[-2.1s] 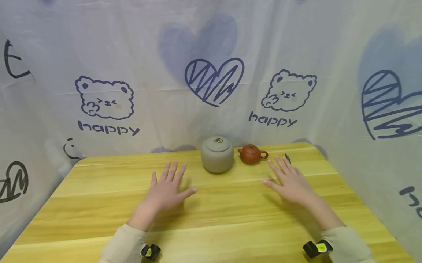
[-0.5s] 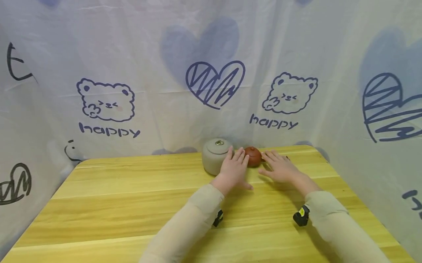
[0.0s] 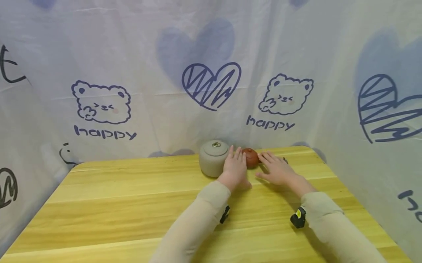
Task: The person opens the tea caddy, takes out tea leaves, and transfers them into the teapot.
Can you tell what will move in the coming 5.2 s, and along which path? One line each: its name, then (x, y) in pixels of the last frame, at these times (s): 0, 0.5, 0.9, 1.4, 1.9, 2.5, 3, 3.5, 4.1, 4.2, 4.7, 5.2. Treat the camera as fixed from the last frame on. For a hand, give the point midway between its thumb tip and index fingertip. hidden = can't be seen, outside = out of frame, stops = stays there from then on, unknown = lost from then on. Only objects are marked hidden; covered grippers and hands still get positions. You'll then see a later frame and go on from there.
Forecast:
red clay teapot: (250, 159) (251, 160) (252, 160) (258, 162) (258, 169) (253, 181) (244, 191) (238, 197) hidden hidden hidden hidden
red clay teapot lid: (249, 152) (251, 152) (252, 151) (256, 153) (257, 160) (253, 172) (244, 182) (237, 188) (237, 188) (237, 188) (237, 188) (241, 184)
right hand: (254, 162) (255, 162) (256, 161) (261, 162) (263, 170) (259, 183) (252, 194) (246, 199) (237, 183) (236, 183) (235, 183) (239, 178)

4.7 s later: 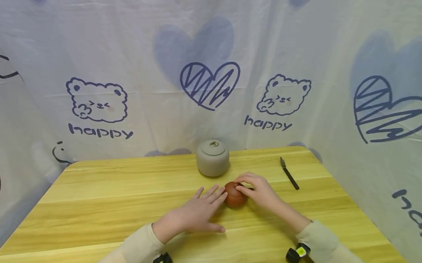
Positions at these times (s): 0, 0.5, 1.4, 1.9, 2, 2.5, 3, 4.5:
red clay teapot lid: (235, 188) (239, 184) (255, 177) (254, 185) stops
right hand: (232, 183) (236, 178) (252, 173) (252, 180) (252, 179) (254, 168) (256, 161) (221, 151)

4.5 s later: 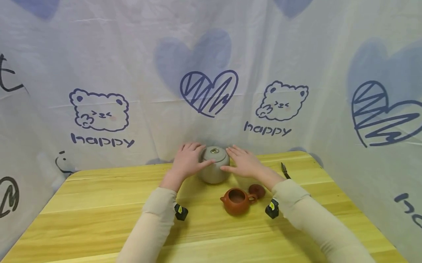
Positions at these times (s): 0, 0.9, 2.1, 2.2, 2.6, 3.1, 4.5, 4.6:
grey tea caddy lid: (214, 153) (215, 154) (190, 152) (187, 153) (181, 162) (182, 174) (178, 178) (178, 178)
left hand: (209, 152) (212, 153) (189, 151) (186, 153) (180, 162) (180, 171) (177, 168) (178, 166)

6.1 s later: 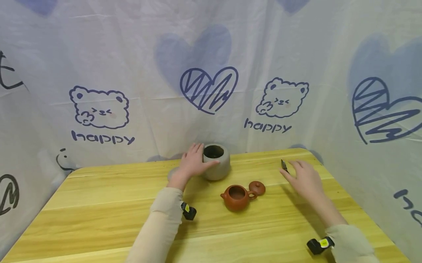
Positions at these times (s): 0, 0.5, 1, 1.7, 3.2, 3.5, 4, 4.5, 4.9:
dark long-handled tea scoop: (285, 167) (285, 167) (290, 175) (288, 175) (274, 166) (271, 161) (259, 153) (245, 146) (235, 146)
right hand: (280, 164) (288, 169) (289, 178) (291, 180) (280, 167) (278, 162) (266, 154) (253, 147) (243, 144)

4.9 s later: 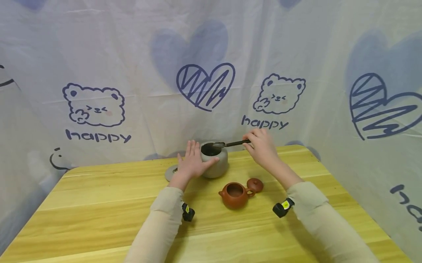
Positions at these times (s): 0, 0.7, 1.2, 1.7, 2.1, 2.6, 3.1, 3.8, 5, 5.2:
dark long-handled tea scoop: (231, 144) (224, 146) (221, 146) (222, 146) (221, 144) (221, 144) (221, 147) (222, 147) stops
right hand: (241, 142) (229, 142) (225, 143) (221, 144) (221, 140) (219, 142) (219, 147) (219, 147) (231, 144) (233, 143)

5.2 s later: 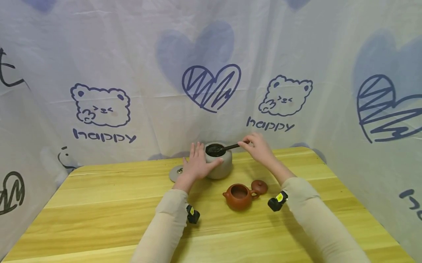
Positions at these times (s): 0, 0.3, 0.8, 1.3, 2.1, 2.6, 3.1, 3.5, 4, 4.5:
dark long-handled tea scoop: (229, 147) (231, 147) (231, 147) (232, 144) (247, 152) (258, 165) (262, 179) (262, 183) stops
scoopful of dark tea leaves: (218, 150) (218, 150) (217, 149) (217, 147) (229, 152) (239, 164) (243, 179) (244, 184) (242, 189) (241, 190)
right hand: (237, 144) (239, 145) (239, 144) (239, 143) (257, 150) (271, 164) (274, 177) (272, 179) (269, 181) (269, 182)

